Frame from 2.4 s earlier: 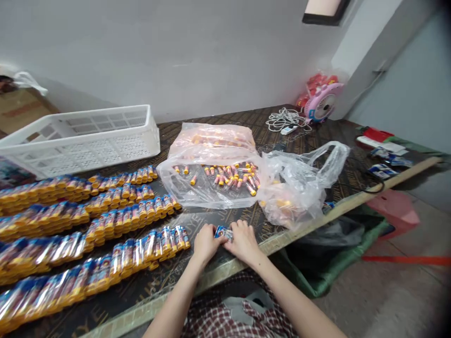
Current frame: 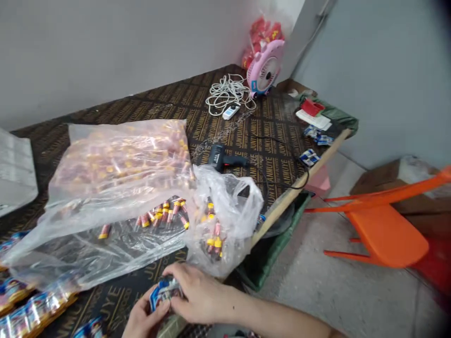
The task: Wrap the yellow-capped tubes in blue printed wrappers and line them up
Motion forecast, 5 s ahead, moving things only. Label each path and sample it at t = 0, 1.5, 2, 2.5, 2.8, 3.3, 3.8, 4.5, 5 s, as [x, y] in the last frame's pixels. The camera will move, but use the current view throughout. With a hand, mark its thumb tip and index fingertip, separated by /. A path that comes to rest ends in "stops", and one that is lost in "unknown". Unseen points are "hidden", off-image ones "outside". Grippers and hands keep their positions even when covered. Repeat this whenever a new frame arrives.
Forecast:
stack of blue printed wrappers: [165, 293] [287, 215] [307, 144] hidden hidden hidden hidden hidden hidden
small bunch of blue printed wrappers: [309, 158] [308, 159] [325, 138] [317, 138] hidden hidden hidden hidden hidden
black heat gun: [223, 159] [223, 159] [223, 159] [223, 159] [217, 159] [250, 152] [248, 149] [245, 149] [244, 150]
small clear plastic bag of tubes: [220, 221] [220, 221] [220, 221] [220, 221] [215, 224] [225, 198] [221, 198] stops
large plastic bag of yellow-capped tubes: [116, 192] [116, 192] [116, 192] [116, 192] [116, 192] [116, 192] [116, 192] [108, 156] [89, 158]
left hand: [172, 300]/[172, 288] [299, 208]/[287, 212] [316, 142]/[304, 141] [283, 145]/[271, 134] [212, 226]/[173, 232] [221, 195]/[188, 202] [141, 265]/[114, 270] [135, 194]/[121, 194] [127, 194]/[120, 194]
right hand: [173, 305]/[161, 280] [307, 151]/[307, 152] [324, 134]/[326, 131] [291, 142]/[286, 139] [232, 166]/[226, 160] [256, 165]/[254, 162] [230, 142]/[234, 130] unknown

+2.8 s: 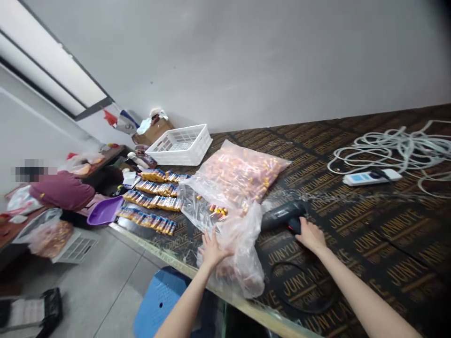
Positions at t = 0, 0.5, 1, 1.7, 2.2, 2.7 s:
black heat gun: [288, 215] [343, 247] [323, 237] [323, 235] stops
small clear plastic bag of tubes: [236, 253] [265, 251] [264, 247] [264, 247] [264, 247] [251, 244]
large plastic bag of yellow-capped tubes: [233, 183] [233, 183] [233, 183] [230, 166] [221, 162] [219, 160]
left hand: [233, 252]/[215, 226] [259, 244]/[239, 221] [196, 224]/[191, 214] [222, 190]/[219, 184] [220, 187]/[219, 184] [234, 264]/[243, 250]
right hand: [300, 236]/[300, 224] [337, 268]/[342, 263] [304, 213]/[324, 206] unknown

